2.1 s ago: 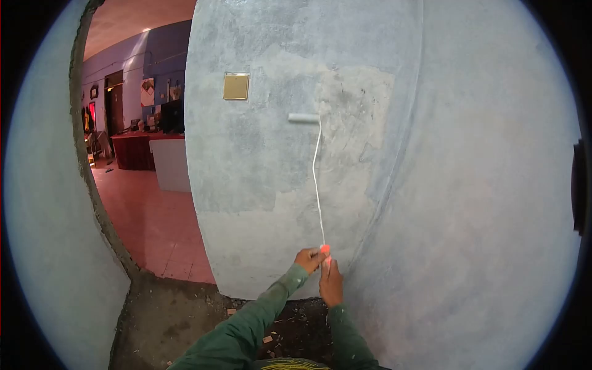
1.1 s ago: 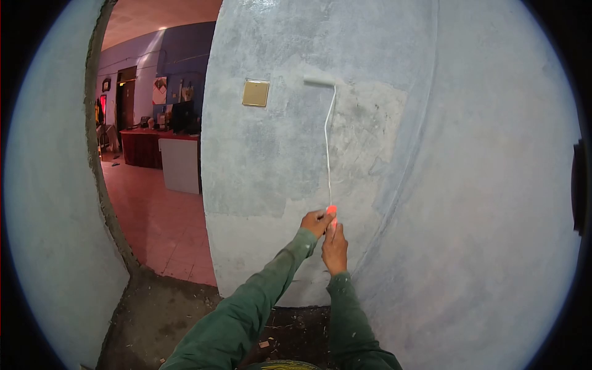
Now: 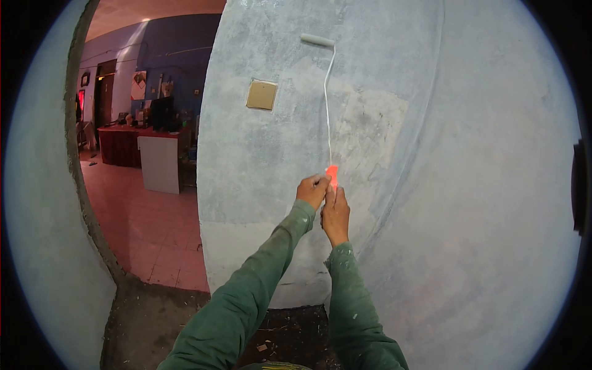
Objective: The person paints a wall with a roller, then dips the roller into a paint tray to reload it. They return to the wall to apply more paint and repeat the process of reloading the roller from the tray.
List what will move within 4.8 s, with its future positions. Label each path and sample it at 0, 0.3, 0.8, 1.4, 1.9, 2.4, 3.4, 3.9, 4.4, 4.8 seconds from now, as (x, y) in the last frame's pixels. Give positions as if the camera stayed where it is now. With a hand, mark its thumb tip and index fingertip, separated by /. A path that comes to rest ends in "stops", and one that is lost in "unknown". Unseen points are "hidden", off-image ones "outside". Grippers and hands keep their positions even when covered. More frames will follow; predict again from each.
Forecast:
long paint roller with orange handle: (327, 111) (316, 161) (343, 118) (315, 213) (301, 327) outside outside hidden hidden hidden
left hand: (327, 178)/(328, 187) (318, 234)/(318, 241) (342, 187)/(342, 189) (311, 285)/(311, 285) outside outside unknown
right hand: (331, 190)/(329, 197) (322, 242)/(320, 248) (347, 192)/(338, 204) (316, 289)/(314, 294) outside outside unknown

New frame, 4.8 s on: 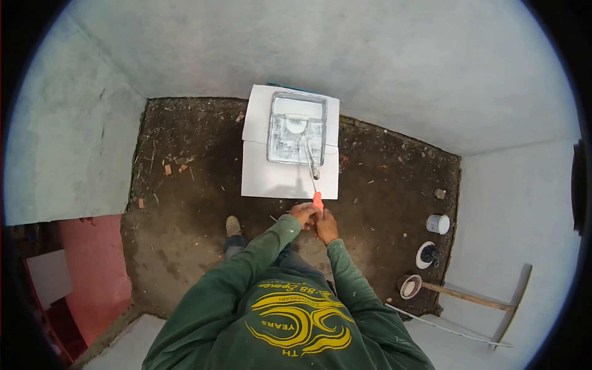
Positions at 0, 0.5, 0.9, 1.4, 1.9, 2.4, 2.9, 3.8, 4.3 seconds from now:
long paint roller with orange handle: (309, 162) (310, 169) (308, 180) (309, 162) (309, 170) (161, 109) (73, 143) (73, 123) (74, 124)
left hand: (318, 207)/(319, 205) (325, 221)/(323, 216) (320, 229)/(319, 226) (322, 211)/(322, 210) (331, 225)/(333, 218) (218, 179)/(223, 177) (120, 165)/(124, 167) (113, 115)/(117, 117) (111, 118)/(114, 120)
right hand: (321, 209)/(320, 215) (323, 218)/(322, 223) (322, 231)/(324, 234) (319, 212)/(322, 214) (326, 216)/(320, 219) (226, 185)/(231, 187) (118, 172)/(125, 166) (115, 117)/(121, 115) (111, 119)/(116, 118)

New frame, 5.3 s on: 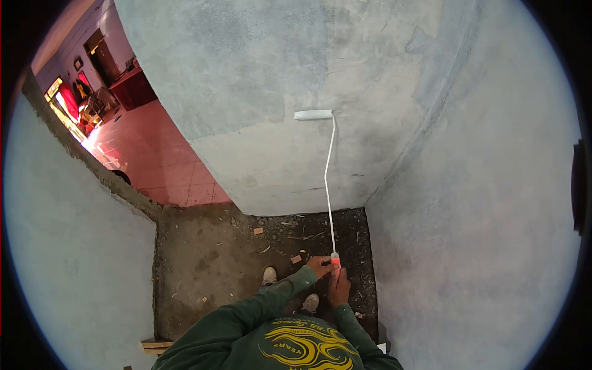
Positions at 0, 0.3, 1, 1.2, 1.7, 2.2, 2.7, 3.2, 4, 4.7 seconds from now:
long paint roller with orange handle: (327, 188) (323, 186) (329, 131) (325, 163) (320, 184) (319, 146) (306, 191) (301, 155) (289, 187) (286, 167)
left hand: (337, 266)/(336, 264) (336, 262)/(334, 261) (342, 232)/(341, 232) (340, 252)/(340, 252) (336, 259)/(336, 258) (334, 240)/(334, 239) (320, 265)/(320, 266) (315, 242)/(315, 241) (305, 263)/(305, 261) (305, 256)/(305, 254)
right hand: (334, 271)/(337, 274) (334, 268)/(337, 269) (338, 240)/(341, 241) (338, 259)/(340, 260) (333, 266)/(336, 268) (332, 248)/(334, 249) (319, 272)/(322, 273) (312, 249)/(314, 248) (304, 270)/(308, 269) (304, 262)/(306, 262)

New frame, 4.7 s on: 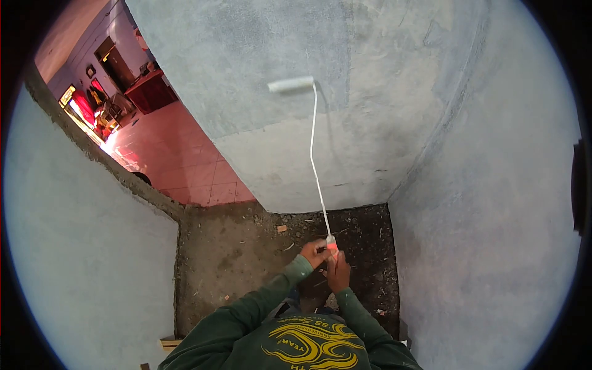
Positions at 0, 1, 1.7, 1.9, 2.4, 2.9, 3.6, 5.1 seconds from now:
long paint roller with orange handle: (313, 163) (308, 138) (327, 180) (324, 164) (325, 115) (343, 179) (346, 105) (349, 179)
left hand: (332, 251)/(332, 249) (332, 228)/(331, 228) (343, 256)/(342, 256) (341, 246)/(341, 245) (345, 218)/(345, 218) (357, 256)/(356, 252) (360, 210)/(358, 212) (363, 258)/(362, 258)
right hand: (331, 257)/(334, 257) (329, 237)/(332, 234) (342, 262)/(346, 263) (339, 252)/(342, 253) (343, 225)/(346, 226) (355, 262)/(357, 264) (358, 220)/(360, 221) (361, 264)/(364, 266)

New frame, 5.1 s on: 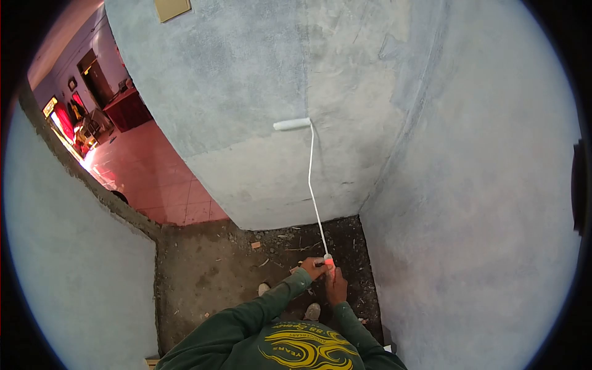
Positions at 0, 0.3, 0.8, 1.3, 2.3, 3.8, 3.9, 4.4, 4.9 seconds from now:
long paint roller with orange handle: (312, 191) (311, 186) (308, 130) (318, 186) (320, 160) (321, 182) (320, 173) (322, 122) (329, 58)
left hand: (330, 266)/(330, 267) (329, 259)/(329, 259) (326, 222)/(327, 223) (338, 263)/(337, 264) (341, 240)/(341, 243) (338, 253)/(337, 256) (338, 248)/(338, 249) (342, 214)/(341, 219) (355, 162)/(352, 170)
right hand: (329, 272)/(333, 274) (329, 265)/(332, 266) (325, 231)/(328, 232) (336, 269)/(341, 271) (342, 247)/(344, 248) (338, 261)/(341, 262) (339, 255)/(341, 256) (341, 225)/(342, 224) (351, 177)/(351, 180)

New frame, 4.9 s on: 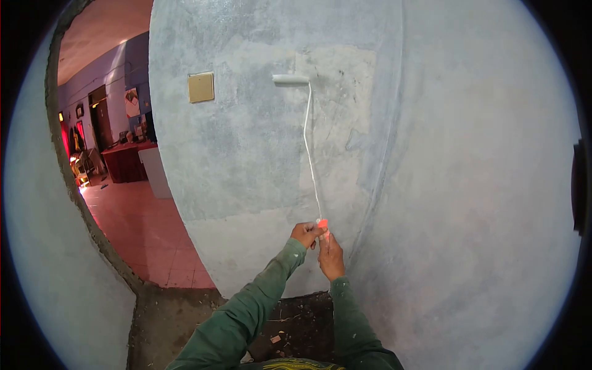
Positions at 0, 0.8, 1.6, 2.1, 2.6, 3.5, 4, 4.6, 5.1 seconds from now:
long paint roller with orange handle: (308, 154) (312, 109) (312, 114) (312, 130) (311, 187) (304, 239) (305, 191) (303, 104) (304, 153)
left hand: (325, 228)/(323, 234) (331, 183)/(329, 191) (331, 189)/(330, 197) (327, 204)/(323, 208) (328, 257)/(324, 261) (320, 301)/(319, 302) (320, 263)/(319, 267) (318, 179)/(315, 186) (321, 232)/(318, 237)
right hand: (322, 239)/(323, 243) (329, 193)/(326, 202) (330, 200)/(327, 206) (330, 214)/(327, 216) (327, 266)/(326, 266) (318, 309)/(320, 309) (317, 272)/(319, 273) (317, 191)/(315, 196) (320, 243)/(320, 244)

